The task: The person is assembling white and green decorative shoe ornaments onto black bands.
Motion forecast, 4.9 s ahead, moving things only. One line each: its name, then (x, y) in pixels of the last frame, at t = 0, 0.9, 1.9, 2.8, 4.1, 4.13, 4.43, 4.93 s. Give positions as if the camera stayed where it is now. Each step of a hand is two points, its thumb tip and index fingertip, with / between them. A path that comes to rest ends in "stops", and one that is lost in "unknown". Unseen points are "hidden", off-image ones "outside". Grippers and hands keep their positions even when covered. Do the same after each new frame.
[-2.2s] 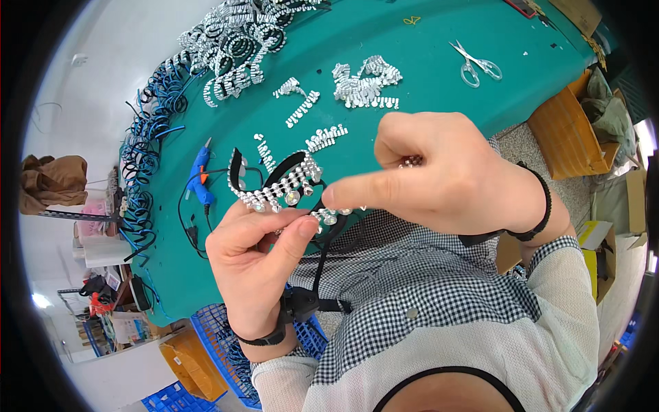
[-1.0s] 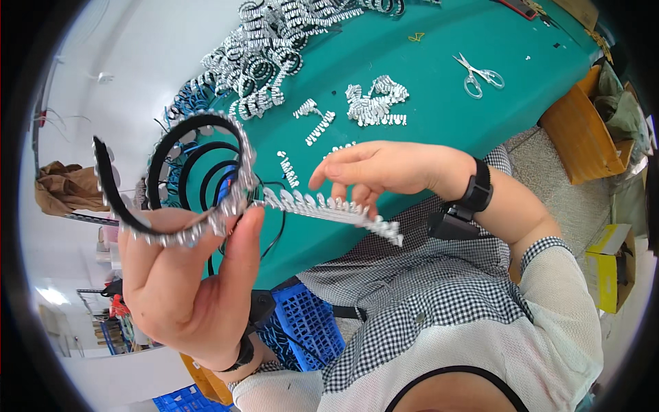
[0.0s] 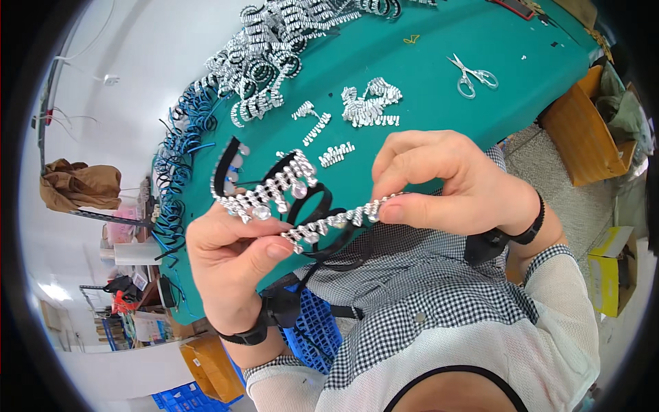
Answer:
black spiral band with rhinestone trim: (280, 198) (314, 212) (314, 229) (311, 196) (313, 214) (314, 213) (314, 192) (305, 173)
left hand: (291, 247)/(275, 222) (317, 247)/(314, 235) (279, 241)/(290, 213) (320, 228)/(316, 209) (302, 254)/(312, 248) (299, 253)/(311, 249) (285, 231)/(301, 206) (333, 216)/(322, 189)
right hand: (389, 216)/(374, 200) (389, 208)/(395, 205) (351, 223)/(349, 223) (371, 203)/(363, 183) (358, 207)/(354, 203) (356, 207)/(351, 204) (346, 205)/(345, 206) (344, 201)/(337, 193)

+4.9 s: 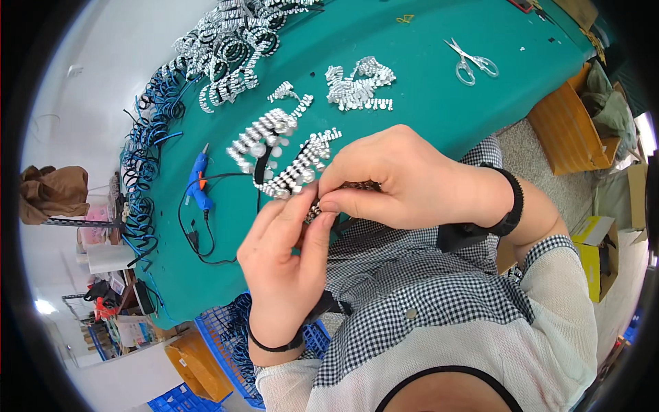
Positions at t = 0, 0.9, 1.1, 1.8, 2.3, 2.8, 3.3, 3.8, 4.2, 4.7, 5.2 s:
black spiral band with rhinestone trim: (288, 170) (261, 204) (261, 203) (252, 206) (250, 206) (245, 208) (245, 206) (272, 205) (269, 199) (277, 207) (279, 206)
left hand: (323, 219)/(309, 189) (278, 246)/(274, 238) (274, 245)/(273, 243) (287, 248)/(267, 240) (299, 248)/(279, 240) (283, 253)/(260, 244) (276, 256)/(255, 241) (307, 277)/(288, 243) (297, 251)/(285, 232) (293, 271)/(268, 212) (266, 258)/(270, 197)
right hand: (337, 203)/(329, 193) (374, 209)/(350, 197) (370, 196)/(354, 190) (379, 184)/(352, 174) (365, 172)/(356, 166) (357, 168)/(346, 173) (373, 196)/(357, 189) (381, 174)/(368, 177) (388, 173)/(377, 180) (360, 177)/(349, 183) (341, 197)/(325, 197)

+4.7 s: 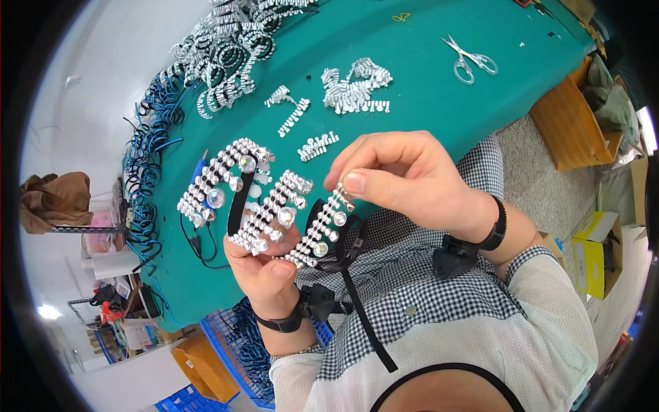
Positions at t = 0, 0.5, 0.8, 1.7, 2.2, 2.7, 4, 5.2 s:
black spiral band with rhinestone trim: (273, 211) (275, 210) (277, 177) (273, 198) (260, 194) (270, 192) (247, 204) (252, 213)
left hand: (289, 273)/(265, 215) (264, 260)/(268, 201) (275, 216)/(276, 181) (330, 232)/(319, 210) (320, 218)/(304, 201) (328, 230)/(315, 211) (228, 236)/(243, 216) (244, 232)/(253, 218)
right hand: (351, 181)/(342, 187) (334, 201)/(320, 201) (336, 183)/(329, 184) (349, 213)/(340, 195) (346, 215)/(343, 200) (339, 201)/(343, 190) (404, 103)/(405, 101) (301, 86)/(289, 88)

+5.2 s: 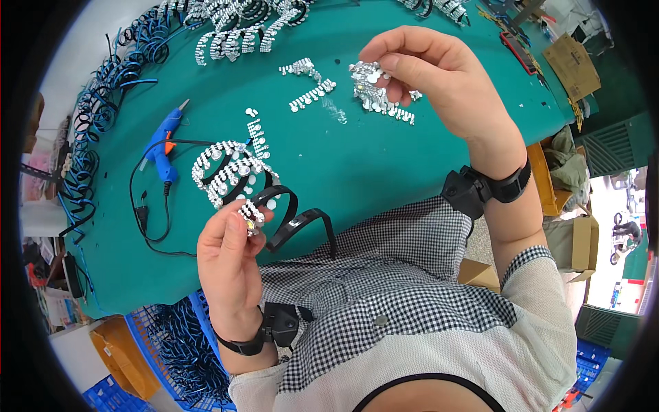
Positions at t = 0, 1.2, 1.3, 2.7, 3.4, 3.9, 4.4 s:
black spiral band with rhinestone trim: (247, 191) (217, 215) (216, 214) (301, 145) (255, 158) (223, 168) (214, 148)
short rhinestone trim strip: (369, 78) (337, 147) (335, 152) (350, 158) (342, 105) (435, 51) (398, 81)
left hand: (233, 214)/(246, 198) (222, 268)/(230, 240) (221, 267)/(229, 239) (347, 189)/(339, 164) (260, 173)/(267, 149) (196, 188)/(216, 175) (172, 156)/(197, 148)
right hand: (388, 66)/(364, 61) (363, 124)/(343, 121) (361, 124)/(341, 119) (360, 136)/(334, 109) (409, 74)/(405, 54) (462, 18)/(444, 0) (428, 26)/(405, 18)

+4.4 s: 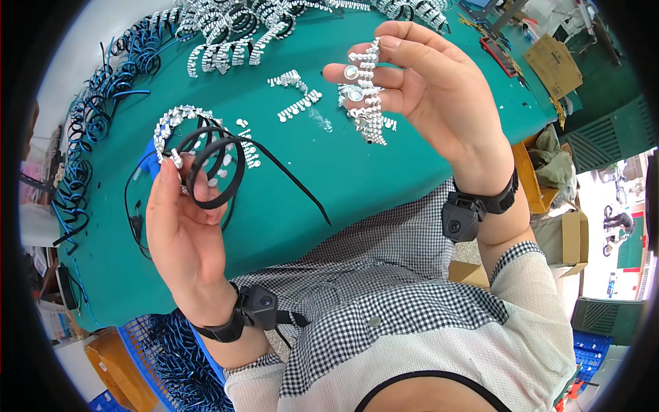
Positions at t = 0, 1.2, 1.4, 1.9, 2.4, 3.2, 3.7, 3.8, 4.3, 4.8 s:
black spiral band with rhinestone trim: (201, 160) (177, 182) (182, 176) (179, 163) (209, 151) (208, 155) (211, 161) (221, 154) (231, 151) (243, 140)
short rhinestone trim strip: (368, 91) (259, 111) stops
short rhinestone trim strip: (287, 79) (295, 72) (318, 74) (323, 77) (319, 155) (318, 122) (280, 110) stops
long rhinestone trim strip: (366, 106) (366, 106) (366, 106) (366, 106) (366, 106) (366, 106) (366, 106) (374, 104) (422, 61) (515, 63)
left hand: (162, 167)/(185, 159) (138, 216)/(156, 191) (144, 207)/(165, 184) (134, 184)/(157, 163) (171, 162)/(189, 149) (179, 172)/(194, 158) (170, 181)/(190, 166) (182, 175)/(202, 161) (196, 169)/(215, 156) (208, 158)/(226, 147)
right hand: (395, 37)/(374, 30) (309, 57)/(305, 65) (327, 37)/(312, 49) (340, 46)/(318, 75) (329, 140)/(290, 142) (306, 107)/(276, 116) (374, 114)/(380, 109) (386, 128)/(390, 118) (473, 28)/(466, 21) outside

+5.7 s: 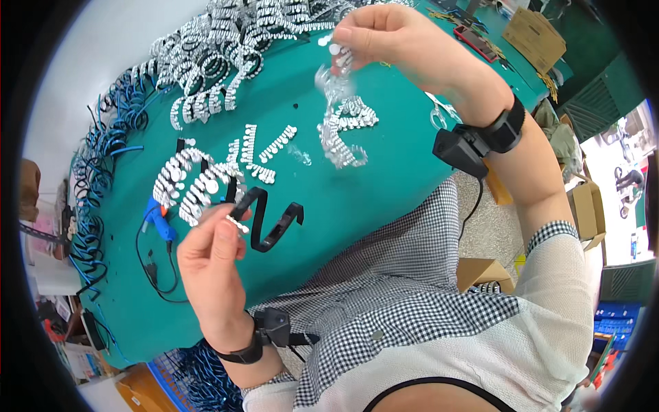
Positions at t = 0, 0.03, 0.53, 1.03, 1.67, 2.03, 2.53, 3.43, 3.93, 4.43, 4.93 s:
black spiral band with rhinestone trim: (221, 196) (220, 196) (217, 196) (254, 192) (228, 193) (229, 167) (239, 141) (243, 141) (249, 141) (264, 117) (240, 94)
long rhinestone trim strip: (334, 108) (327, 100) (402, 85) (306, 186) (381, 92) (423, 89) (398, 110) (390, 97) stops
long rhinestone trim strip: (354, 113) (354, 113) (354, 113) (354, 113) (354, 113) (354, 113) (354, 113) (346, 6) (343, 28) (282, 53) (299, 48)
left hand: (222, 224)/(234, 206) (222, 225)/(234, 207) (244, 228)/(243, 210) (273, 229)/(277, 207) (225, 219)/(238, 208) (220, 193)/(233, 181) (220, 166)/(234, 155) (222, 164)/(240, 155) (235, 156)/(250, 150) (287, 119)/(284, 112) (260, 90)/(239, 87)
right hand: outside outside outside/(362, 7) (328, 144)/(318, 155) outside outside (400, 55)/(399, 53) outside outside outside/(339, 14) (306, 49)/(310, 65)

